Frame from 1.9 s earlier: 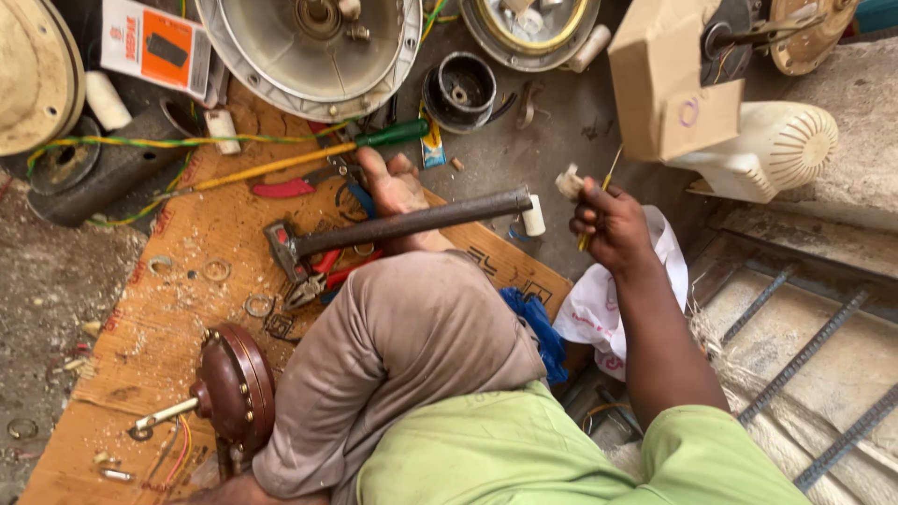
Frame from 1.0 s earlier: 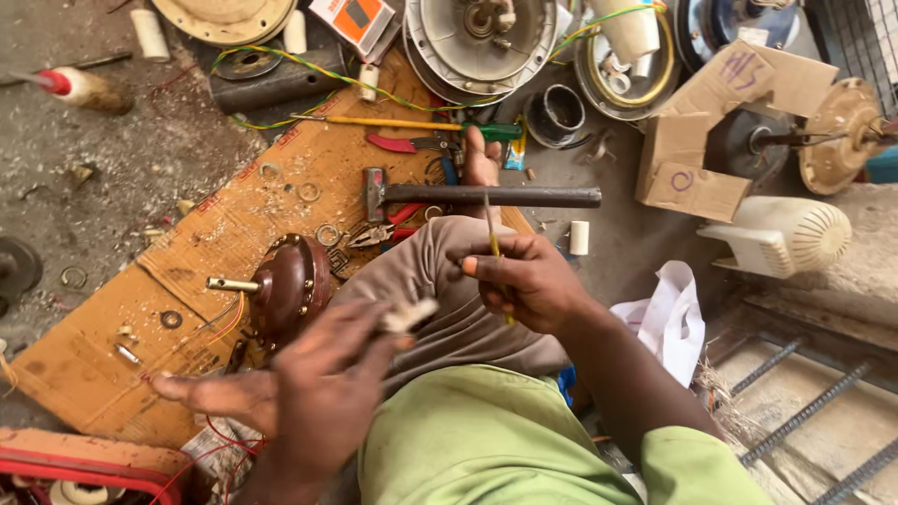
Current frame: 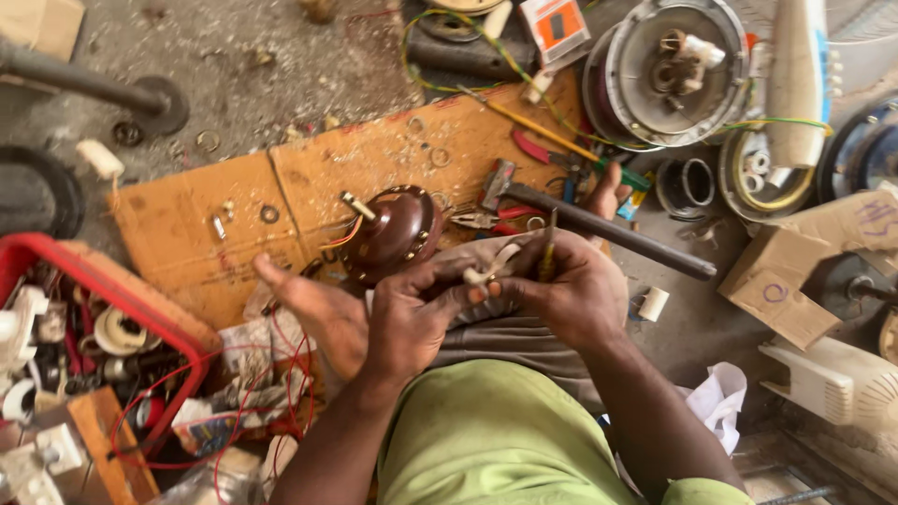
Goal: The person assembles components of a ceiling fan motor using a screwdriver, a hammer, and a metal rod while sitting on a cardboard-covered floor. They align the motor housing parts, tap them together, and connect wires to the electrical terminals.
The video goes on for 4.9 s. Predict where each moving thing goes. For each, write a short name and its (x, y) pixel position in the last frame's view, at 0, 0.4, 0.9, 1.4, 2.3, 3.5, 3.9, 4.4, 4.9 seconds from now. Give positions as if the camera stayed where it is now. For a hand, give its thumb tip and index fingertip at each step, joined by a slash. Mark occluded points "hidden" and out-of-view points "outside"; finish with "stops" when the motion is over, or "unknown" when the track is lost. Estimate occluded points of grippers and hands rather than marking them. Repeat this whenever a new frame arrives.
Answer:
brown ceiling fan motor: (394, 231) (394, 231) (415, 236) (414, 245) (429, 248) (396, 247) (388, 258) (392, 248) (395, 250)
small yellow tester screwdriver: (547, 252) (521, 265) (566, 254) (433, 202) (439, 187) hidden (376, 210) (375, 211) (382, 205)
off-white plastic capacitor holder clip: (490, 269) (475, 281) (526, 252) (410, 228) (422, 206) (384, 216) (366, 214) stops
left hand: (478, 291)/(475, 265) (407, 256)/(407, 242) (387, 203)/(390, 187) (397, 190)/(393, 187) (410, 194)/(403, 187) (383, 239)/(370, 224) (367, 233)/(363, 226) (371, 230)/(362, 219) (373, 232)/(362, 216)
right hand: (498, 288)/(512, 265) (492, 290)/(486, 272) (537, 266)/(533, 246) (429, 237)/(422, 216) (426, 220)/(427, 195) (393, 226)/(399, 217) (371, 217)/(378, 211) (373, 221)/(381, 212) (374, 223)/(384, 218)

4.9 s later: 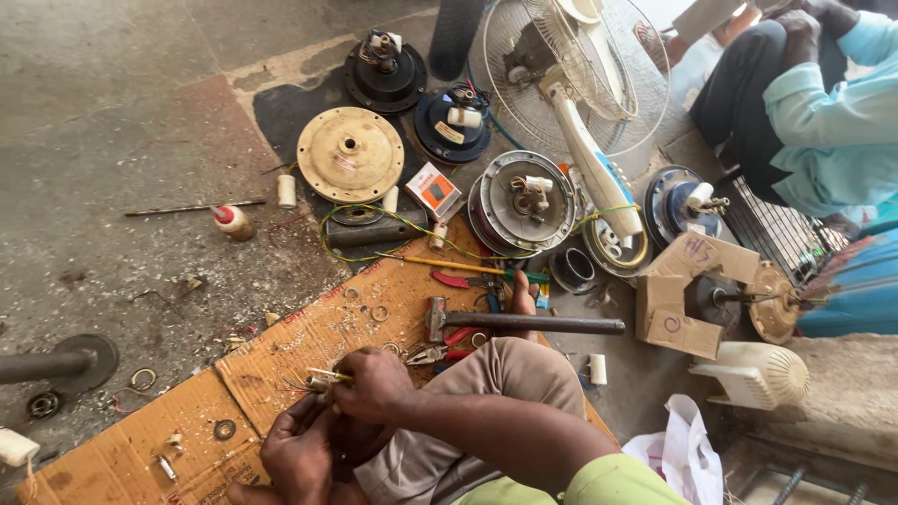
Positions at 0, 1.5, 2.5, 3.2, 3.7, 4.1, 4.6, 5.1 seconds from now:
brown ceiling fan motor: (359, 414) (386, 388) (388, 380) stops
small yellow tester screwdriver: (335, 375) (391, 346) (391, 363) (395, 356) (391, 363) (396, 362) (397, 358) (394, 354)
off-white plastic capacitor holder clip: (324, 383) (351, 359) stops
left hand: (331, 404)/(315, 392) (361, 369)/(334, 368) (365, 367)/(338, 366) (369, 366)/(341, 363) (366, 363)/(342, 358) (367, 365)/(346, 363) (363, 365)/(346, 363) (362, 360)/(340, 356)
right hand: (333, 395)/(340, 386) (401, 357)/(389, 334) (384, 363)/(395, 357) (391, 367)/(393, 349) (392, 367)/(398, 359) (389, 364)/(390, 359) (402, 368)/(396, 355) (397, 361)/(394, 351)

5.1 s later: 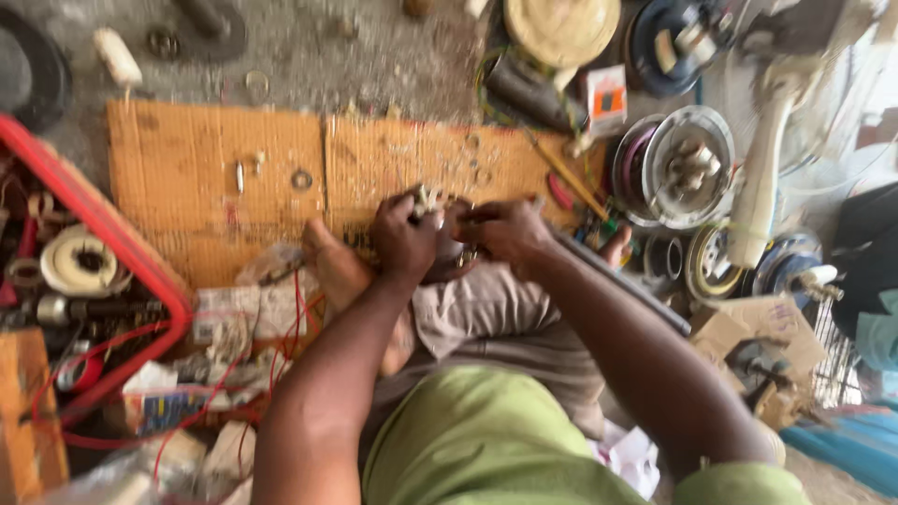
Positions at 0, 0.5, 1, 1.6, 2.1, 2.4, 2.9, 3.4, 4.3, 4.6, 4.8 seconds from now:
brown ceiling fan motor: (448, 244) (450, 245) (448, 241) (431, 240) (389, 231) (377, 233) (391, 239) (430, 245) (412, 256) (432, 255) (433, 253)
small yellow tester screwdriver: (464, 222) (454, 229) (452, 236) (522, 225) (636, 349) (596, 343) (749, 378) (510, 188) (434, 181) (455, 175) (461, 177)
off-white plastic capacitor holder clip: (428, 203) (432, 204) (431, 206) (411, 203) (376, 193) (365, 193) (379, 206) (417, 217) (408, 211) (421, 213) (424, 214)
white cylindrical capacitor: hidden hidden hidden hidden (596, 350) (577, 351) (751, 341) (495, 194) (412, 202) (426, 207) (431, 203)
left hand: (432, 208)/(416, 191) (430, 219)/(419, 203) (432, 226)/(419, 209) (415, 213)/(397, 207) (364, 202)/(358, 191) (343, 206)/(341, 187) (351, 215)/(351, 197) (404, 225)/(399, 205) (393, 231)/(386, 215) (414, 230)/(399, 207) (419, 232)/(406, 210)
right hand: (465, 229)/(463, 220) (463, 242)/(456, 231) (462, 248)/(459, 239) (525, 219)/(508, 210) (634, 343)/(638, 342) (577, 336)/(591, 346) (755, 363)/(746, 345) (493, 209)/(496, 196) (406, 186)/(432, 180) (421, 193)/(436, 182) (422, 193)/(446, 185)

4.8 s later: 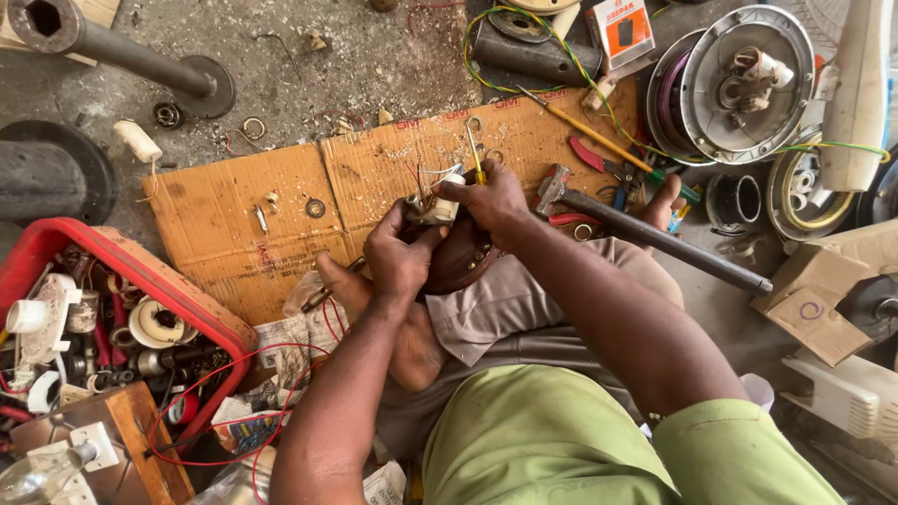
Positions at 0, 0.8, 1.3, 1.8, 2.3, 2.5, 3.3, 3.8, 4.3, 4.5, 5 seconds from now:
small yellow tester screwdriver: (477, 160) (458, 167) (475, 177) (517, 178) (381, 240) (335, 251) (289, 243) (326, 211) (325, 225) (321, 224) (319, 230)
long yellow screwdriver with green handle: (606, 142) (606, 142) (606, 142) (606, 142) (606, 142) (590, 145) (655, 180) (551, 282) (552, 293) (546, 294) (526, 311)
left hand: (444, 228)/(426, 208) (444, 226)/(426, 206) (444, 221)/(432, 200) (461, 237)/(454, 218) (414, 265)/(408, 243) (358, 261)/(351, 244) (262, 210)/(271, 214) (285, 189)/(325, 217) (279, 198)/(316, 220) (273, 199)/(313, 225) (278, 193)/(305, 228)
right hand: (438, 188)/(465, 171) (448, 190)/(452, 194) (464, 219)/(459, 193) (526, 169)/(509, 159) (617, 160)/(612, 141) (680, 190)/(674, 176) (699, 258)/(688, 221) (653, 338)/(642, 305) (655, 337)/(640, 304) (659, 335)/(637, 311) (618, 352)/(612, 339)

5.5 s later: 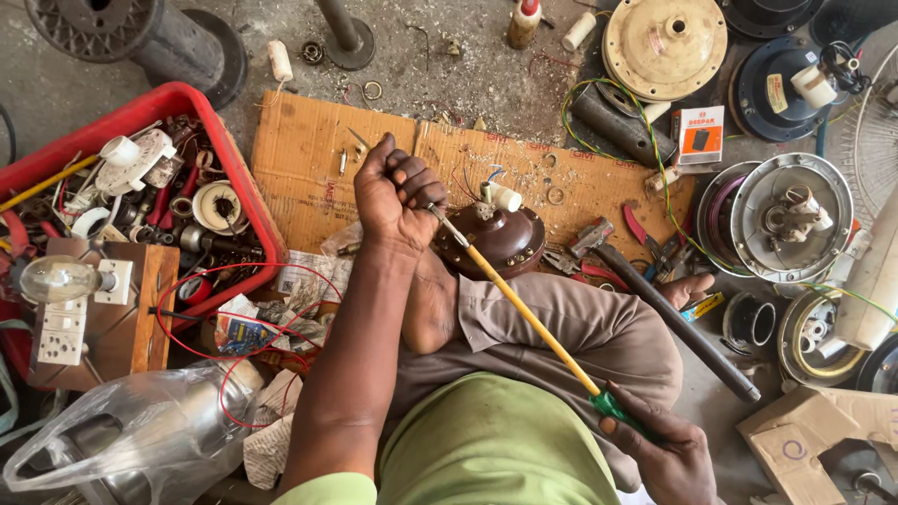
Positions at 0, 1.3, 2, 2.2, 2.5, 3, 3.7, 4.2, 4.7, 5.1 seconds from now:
small yellow tester screwdriver: (393, 171) hidden (583, 260) (551, 209) (544, 192) (512, 213) (510, 232) (518, 215) (551, 233) (551, 246)
off-white plastic capacitor holder clip: (485, 206) (485, 206) (485, 206) (485, 206) (490, 204) (465, 209) (487, 212) (478, 209) (482, 208) hidden
white cylindrical capacitor: (502, 196) (502, 196) (502, 196) (502, 196) (479, 196) (467, 199) (471, 207) (468, 202) stops
long yellow screwdriver with green handle: (540, 328) (520, 347) (551, 387) stops
left hand: (386, 134)/(388, 168) (387, 154)/(387, 184) (547, 302)/(559, 284) (453, 241)/(451, 223) (449, 242)/(433, 211) (463, 239)/(442, 204) (454, 207)/(445, 197) (439, 209)/(443, 201) (459, 202)/(463, 199) (474, 227)/(481, 224)
right hand: (609, 432)/(611, 391) (605, 418)/(589, 434) (564, 254)/(555, 248) (534, 227)/(532, 225) (524, 212)/(523, 207) (484, 232)/(491, 219) (494, 247)/(497, 240) (490, 216)/(494, 214) (525, 244)/(527, 243) (510, 251)/(512, 231)

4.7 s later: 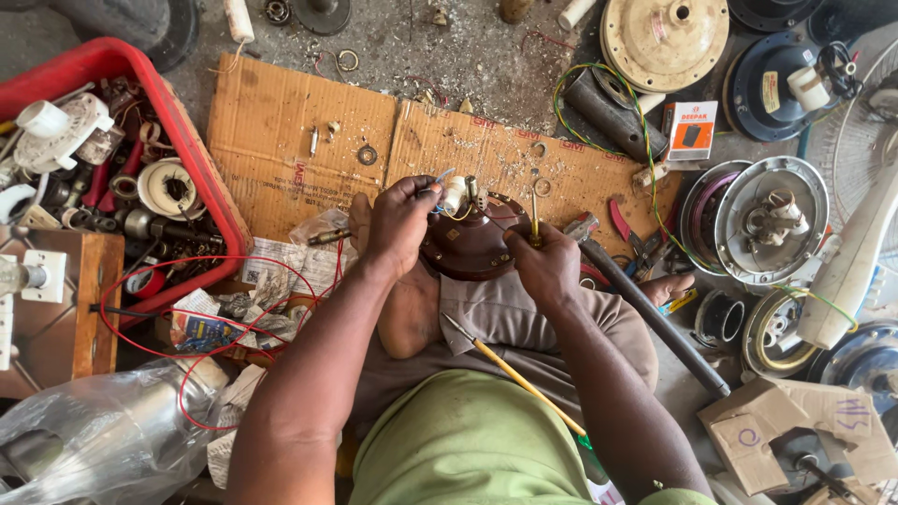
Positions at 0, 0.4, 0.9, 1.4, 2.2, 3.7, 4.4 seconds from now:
small yellow tester screwdriver: (535, 224) (536, 241) (495, 215) (530, 210) (526, 177) (505, 243) (489, 229)
left hand: (440, 188)/(444, 184) (456, 218)/(463, 215) (454, 220)/(459, 220) (443, 195)/(455, 201) (419, 216)/(417, 227) (470, 229)/(465, 222) (475, 223)/(475, 231)
right hand: (507, 235)/(510, 234) (493, 245)/(496, 223) (495, 222)/(500, 216) (494, 220)/(499, 210) (482, 187)/(482, 194) (489, 248)/(495, 234) (490, 236)/(486, 219)

